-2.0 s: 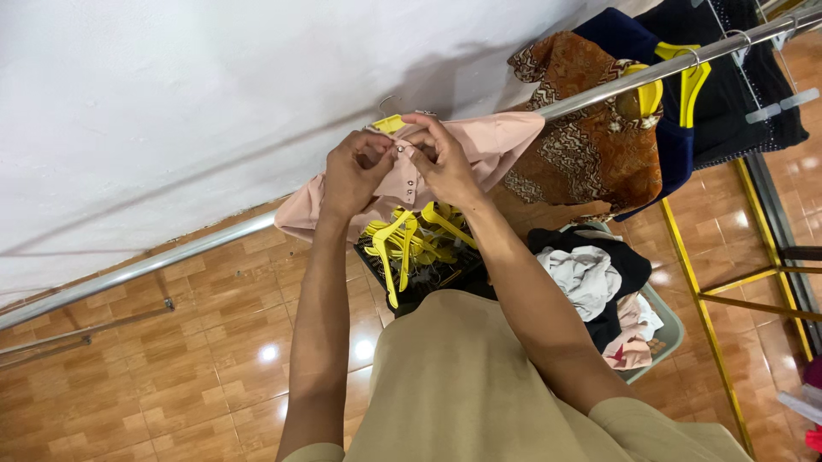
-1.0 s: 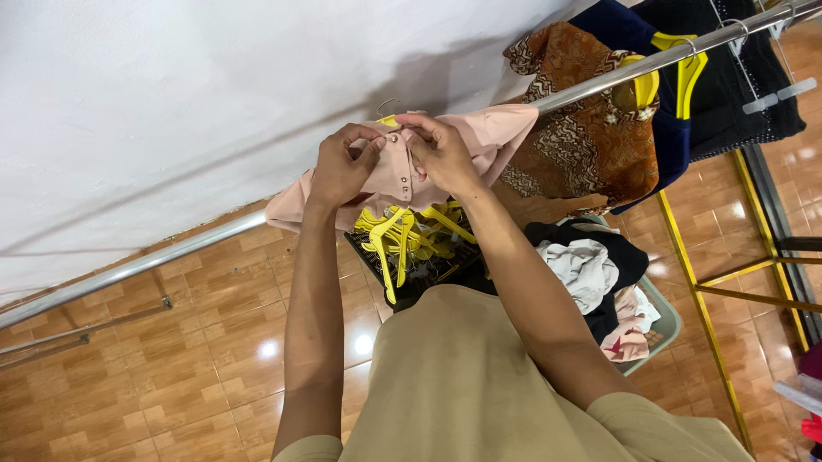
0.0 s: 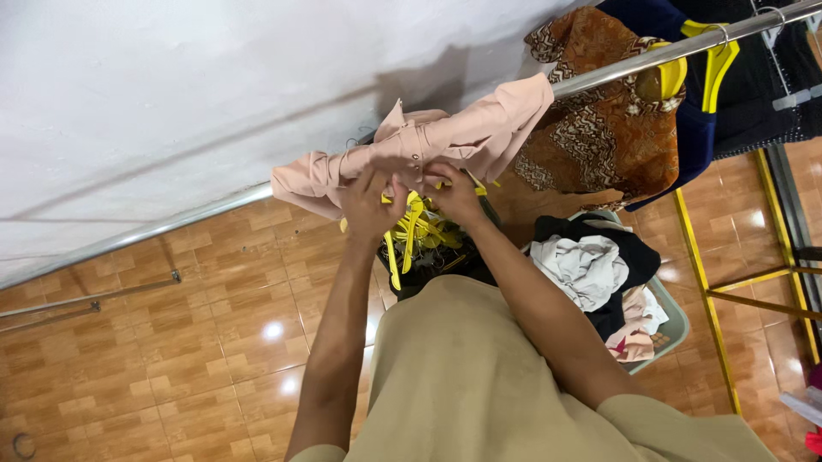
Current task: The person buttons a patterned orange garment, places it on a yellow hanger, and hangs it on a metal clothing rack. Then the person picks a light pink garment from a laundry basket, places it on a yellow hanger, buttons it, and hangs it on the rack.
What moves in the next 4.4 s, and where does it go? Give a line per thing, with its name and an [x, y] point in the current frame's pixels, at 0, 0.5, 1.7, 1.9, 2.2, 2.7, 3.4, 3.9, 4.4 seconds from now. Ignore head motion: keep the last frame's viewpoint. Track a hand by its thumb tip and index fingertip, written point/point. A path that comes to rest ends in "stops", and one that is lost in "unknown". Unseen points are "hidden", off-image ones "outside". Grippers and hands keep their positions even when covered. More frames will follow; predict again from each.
left hand: [394, 176]/[394, 174] [414, 203]/[404, 190] [419, 214]/[414, 205] [419, 209]/[416, 203] [417, 206]/[419, 207] [428, 208]/[429, 205] [432, 212]/[433, 207] stops
right hand: [424, 186]/[425, 172] [419, 204]/[421, 198] [426, 215]/[426, 208] [426, 212]/[427, 206] [436, 207]/[436, 204] [439, 214]/[440, 205] stops

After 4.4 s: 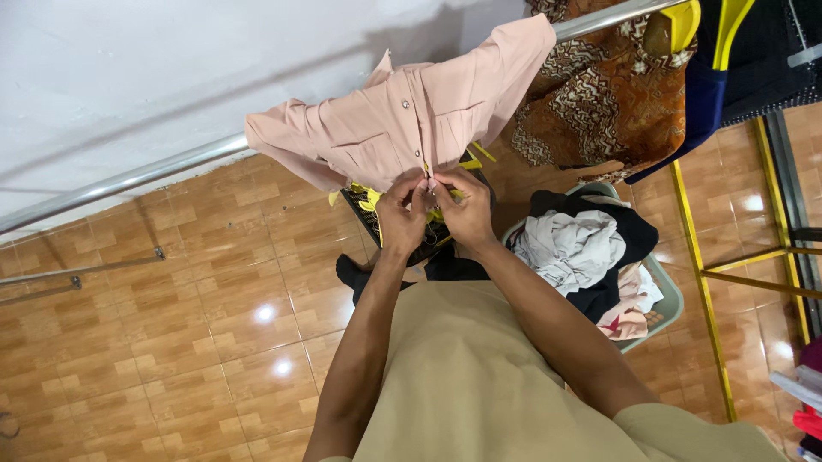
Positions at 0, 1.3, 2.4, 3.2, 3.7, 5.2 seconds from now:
left hand: [422, 182]/[424, 177] [411, 185]/[416, 180] [421, 182]/[425, 177] [424, 180]/[426, 173] [424, 180]/[428, 173] [421, 165]/[424, 176]
right hand: [432, 181]/[432, 172] [424, 187]/[420, 181] [433, 181]/[434, 171] [436, 180]/[434, 169] [435, 180]/[434, 170] [421, 200]/[435, 164]

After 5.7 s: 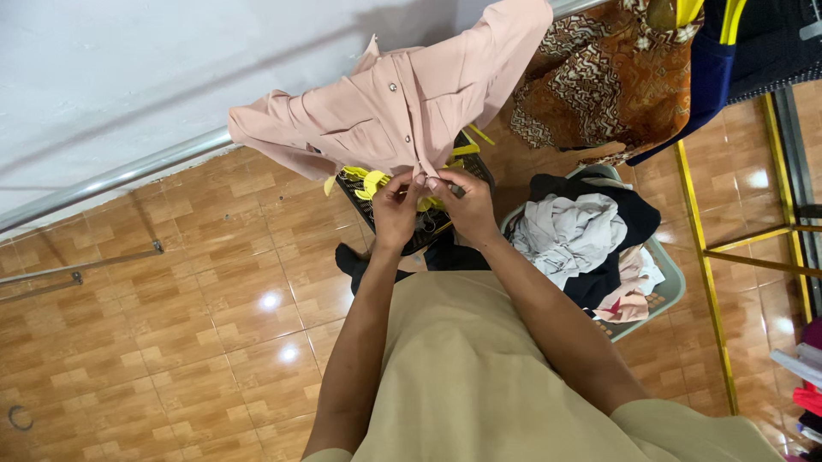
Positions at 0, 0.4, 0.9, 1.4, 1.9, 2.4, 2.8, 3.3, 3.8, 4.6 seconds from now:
left hand: [423, 181]/[425, 174] [421, 185]/[422, 179] [422, 188]/[422, 179] [424, 190]/[426, 179] [428, 189]/[422, 176] [429, 189]/[426, 179] [438, 203]/[431, 182] [426, 207]/[429, 203] stops
right hand: [432, 185]/[434, 175] [432, 185]/[437, 176] [433, 186]/[432, 176] [437, 188]/[435, 178] [434, 190]/[433, 181] [441, 184]/[434, 179] [438, 197]/[434, 187] [436, 208]/[438, 203] [433, 206]/[436, 201] [435, 200]/[439, 193]

